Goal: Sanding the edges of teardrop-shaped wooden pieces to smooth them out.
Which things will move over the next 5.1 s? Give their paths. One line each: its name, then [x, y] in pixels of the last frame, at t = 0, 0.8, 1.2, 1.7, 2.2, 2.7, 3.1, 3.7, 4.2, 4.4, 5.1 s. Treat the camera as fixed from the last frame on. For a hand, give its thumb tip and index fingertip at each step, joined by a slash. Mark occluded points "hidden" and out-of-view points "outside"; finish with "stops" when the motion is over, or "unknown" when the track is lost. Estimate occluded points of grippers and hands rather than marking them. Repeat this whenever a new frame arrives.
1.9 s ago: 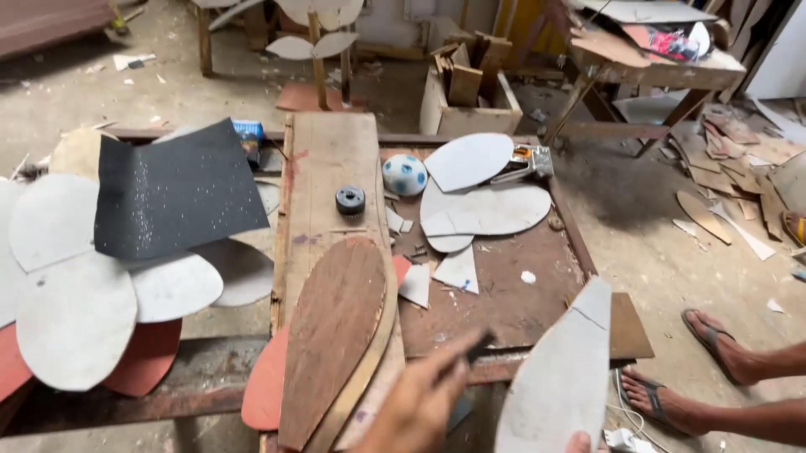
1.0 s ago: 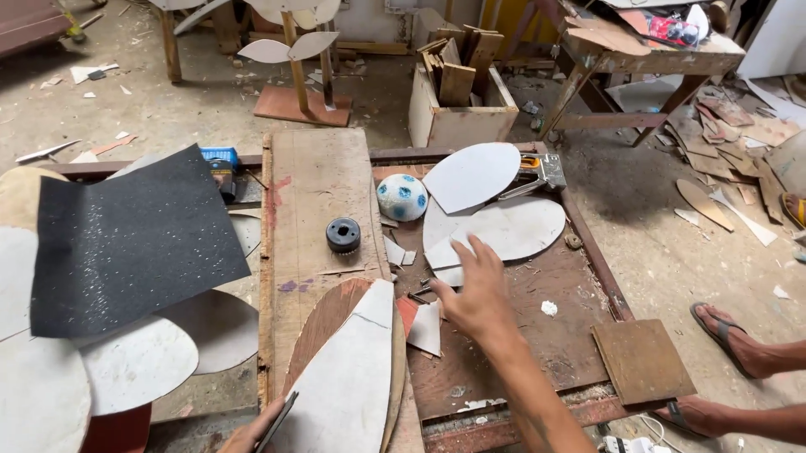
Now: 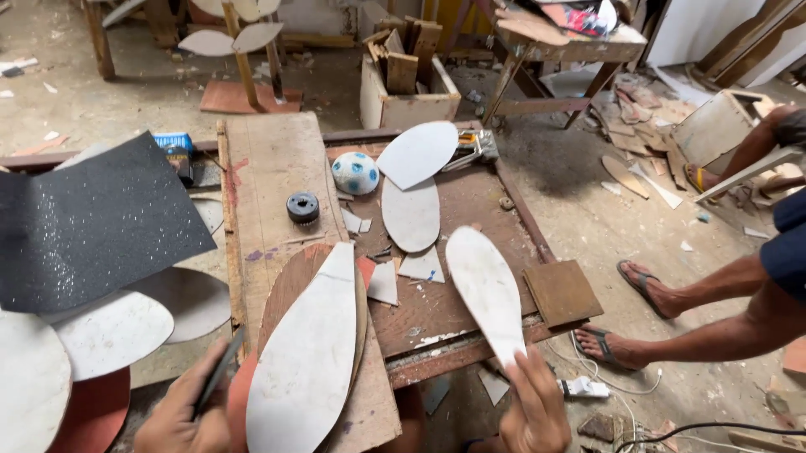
white teardrop-shaped wooden piece: [487, 293] [495, 330] [496, 335] [504, 348] [498, 336] [498, 342] [490, 330] [486, 310] [508, 361] [506, 357] [507, 368]
small folded dark sandpaper: [220, 367] [497, 310] [488, 267] [518, 290] [504, 270] [523, 291] [487, 241] [551, 332] [504, 299] [501, 294] [522, 306]
left hand: [225, 375]/[229, 337] [475, 347]/[507, 312] [458, 270]/[489, 255] [508, 338]/[540, 317] [485, 316]/[534, 306] [488, 326]/[538, 323] [463, 269]/[502, 249] [532, 392]/[559, 369] [497, 329]/[525, 306] [478, 335]/[526, 321] [474, 322]/[518, 316]
right hand: [522, 380]/[508, 361] [505, 390]/[501, 391] [508, 399]/[498, 404] [522, 402]/[520, 399] [526, 397]/[522, 386] [528, 396]/[525, 381] [527, 400]/[526, 391] [519, 384]/[526, 358] [530, 397]/[529, 379] [533, 396]/[528, 373] [532, 405]/[528, 381]

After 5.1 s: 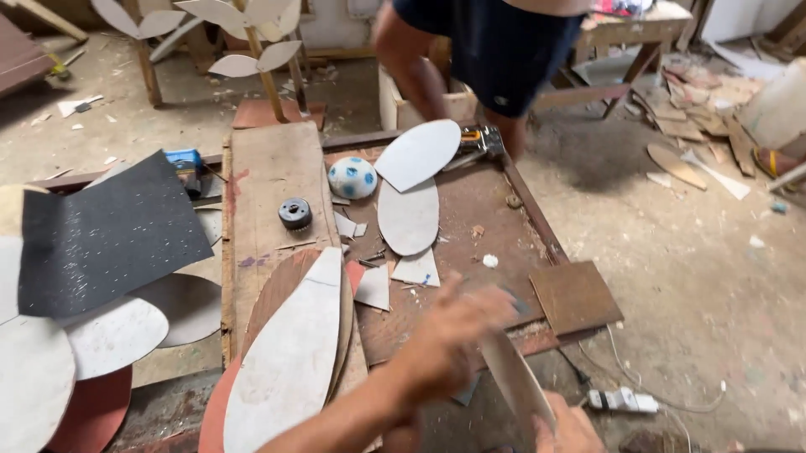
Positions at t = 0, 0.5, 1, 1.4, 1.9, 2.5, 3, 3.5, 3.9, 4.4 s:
white teardrop-shaped wooden piece: [511, 371] [507, 349] [515, 366] [515, 416] [513, 398] [510, 405] [510, 404] [506, 403] [505, 393] [519, 415]
small folded dark sandpaper: [510, 303] [543, 358] [480, 270] [558, 348] [500, 295] [522, 336] [527, 336] [517, 335] [491, 325] [537, 329]
left hand: [460, 322]/[504, 315] [511, 380]/[543, 373] [454, 305]/[488, 279] [500, 362]/[545, 349] [470, 313]/[498, 298] [492, 357]/[520, 329] [482, 355]/[524, 328] [477, 341]/[504, 347] [474, 339]/[485, 329] [491, 374]/[541, 329]
right hand: [535, 412]/[535, 386] [541, 413]/[538, 398] [544, 411]/[545, 392] [525, 378]/[521, 380] [522, 385]/[525, 394] [520, 386]/[514, 381] [518, 381]/[516, 383] [515, 378]/[515, 380] [516, 379]/[516, 378] [533, 392]/[528, 379]

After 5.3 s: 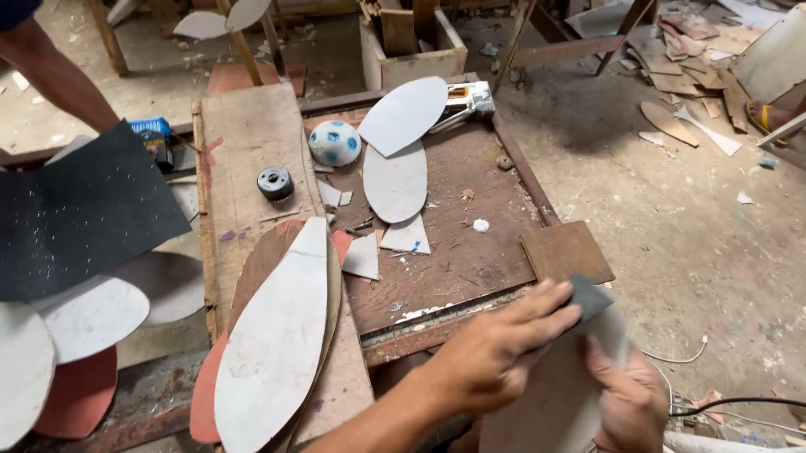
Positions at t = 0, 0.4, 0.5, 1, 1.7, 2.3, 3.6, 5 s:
white teardrop-shaped wooden piece: [557, 390] [647, 330] [622, 296] [547, 320] [526, 315] [530, 325] [543, 336] [544, 338]
small folded dark sandpaper: [583, 299] [426, 276] [435, 258] [489, 245] [586, 332] [487, 260] [527, 286] [488, 238]
left hand: [528, 348]/[573, 312] [417, 305]/[418, 265] [423, 289]/[422, 251] [472, 280]/[493, 246] [537, 366]/[593, 348] [449, 304]/[506, 274] [491, 330]/[533, 285] [478, 294]/[507, 241]
right hand: [598, 340]/[595, 309] [717, 350]/[730, 329] [666, 342]/[702, 322] [577, 361]/[600, 360] [568, 359]/[567, 350] [562, 359]/[561, 344] [575, 352]/[592, 349] [581, 367]/[581, 368]

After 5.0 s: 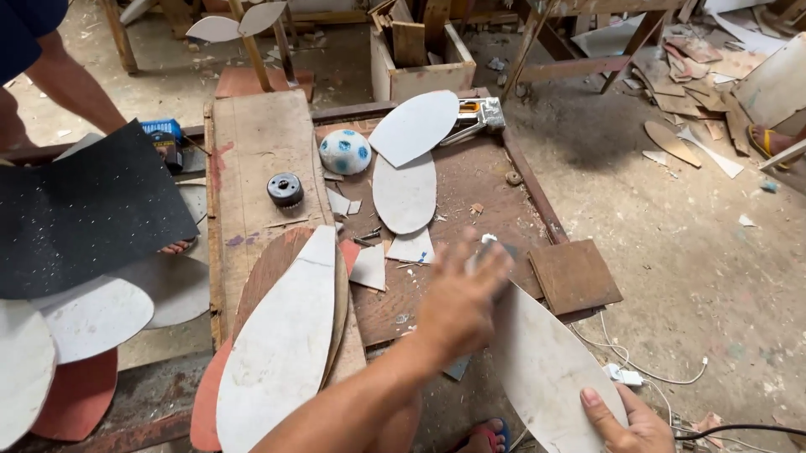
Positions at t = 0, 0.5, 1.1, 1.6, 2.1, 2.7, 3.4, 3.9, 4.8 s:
white teardrop-shaped wooden piece: [548, 362] [554, 345] [631, 334] [599, 337] [587, 320] [575, 349] [574, 355] [541, 358] [547, 413]
small folded dark sandpaper: [495, 260] [516, 242] [557, 351] [542, 312] [565, 347] [479, 167] [538, 351] [515, 263] [535, 360]
left hand: [483, 316]/[514, 264] [499, 290]/[521, 233] [520, 398]/[549, 338] [560, 385]/[557, 328] [573, 425]/[587, 369] [492, 191]/[491, 145] [533, 395]/[540, 341] [511, 278]/[518, 226] [524, 381]/[538, 328]
right hand: [585, 394]/[585, 395] [592, 381]/[594, 367] [608, 374]/[625, 356] [619, 381]/[616, 361] [629, 385]/[597, 367] [609, 384]/[601, 363] [588, 374]/[587, 351] [561, 384]/[563, 360] [574, 367]/[563, 345]

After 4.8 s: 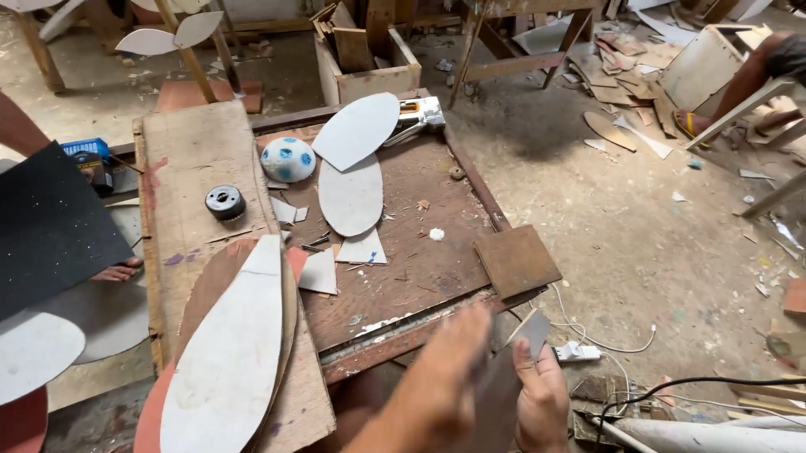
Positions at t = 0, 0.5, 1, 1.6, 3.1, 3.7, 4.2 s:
white teardrop-shaped wooden piece: [501, 390] [461, 451] [479, 414] [482, 437] [480, 426] [478, 430] [485, 418]
small folded dark sandpaper: [482, 340] [487, 306] [489, 292] [501, 325] [485, 313] [465, 325] [533, 324]
left hand: [473, 361]/[482, 310] [486, 398]/[493, 320] [476, 330]/[497, 274] [492, 385]/[505, 334] [474, 370]/[494, 329] [422, 331]/[471, 334] [473, 363]/[538, 342]
right hand: [522, 343]/[513, 324] [487, 362]/[482, 327] [498, 358]/[486, 330] [491, 375]/[490, 336] [516, 376]/[467, 350] [499, 393]/[472, 364] [503, 376]/[499, 347]

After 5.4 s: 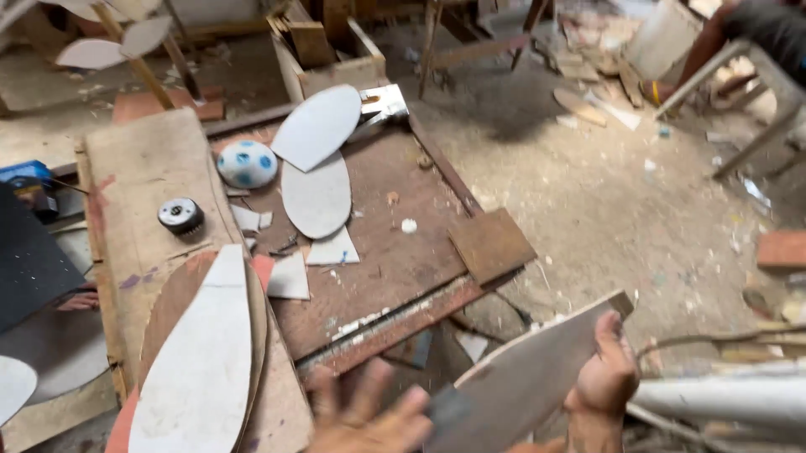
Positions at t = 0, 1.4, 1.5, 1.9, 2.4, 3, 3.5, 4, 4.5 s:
white teardrop-shaped wooden piece: [529, 377] [436, 389] [427, 390] [420, 402] [416, 403] [416, 393] [416, 410] [440, 360] [435, 366]
small folded dark sandpaper: [446, 410] [420, 337] [427, 344] [421, 354] [422, 352] [416, 369] [429, 317] [404, 320] [410, 367]
left hand: outside/[430, 416] [364, 376]/[416, 331] [357, 386]/[416, 340] [351, 387]/[410, 346] [348, 376]/[407, 342] [367, 369]/[396, 362] [371, 337]/[417, 302] [400, 363]/[393, 311] [420, 373]/[419, 332]
right hand: [610, 315]/[598, 310] [487, 367]/[511, 327] [467, 370]/[472, 351] [465, 373]/[460, 367] [458, 375]/[454, 371] [457, 398]/[466, 365] [452, 385]/[444, 404] [471, 367]/[477, 338] [430, 389]/[436, 353]

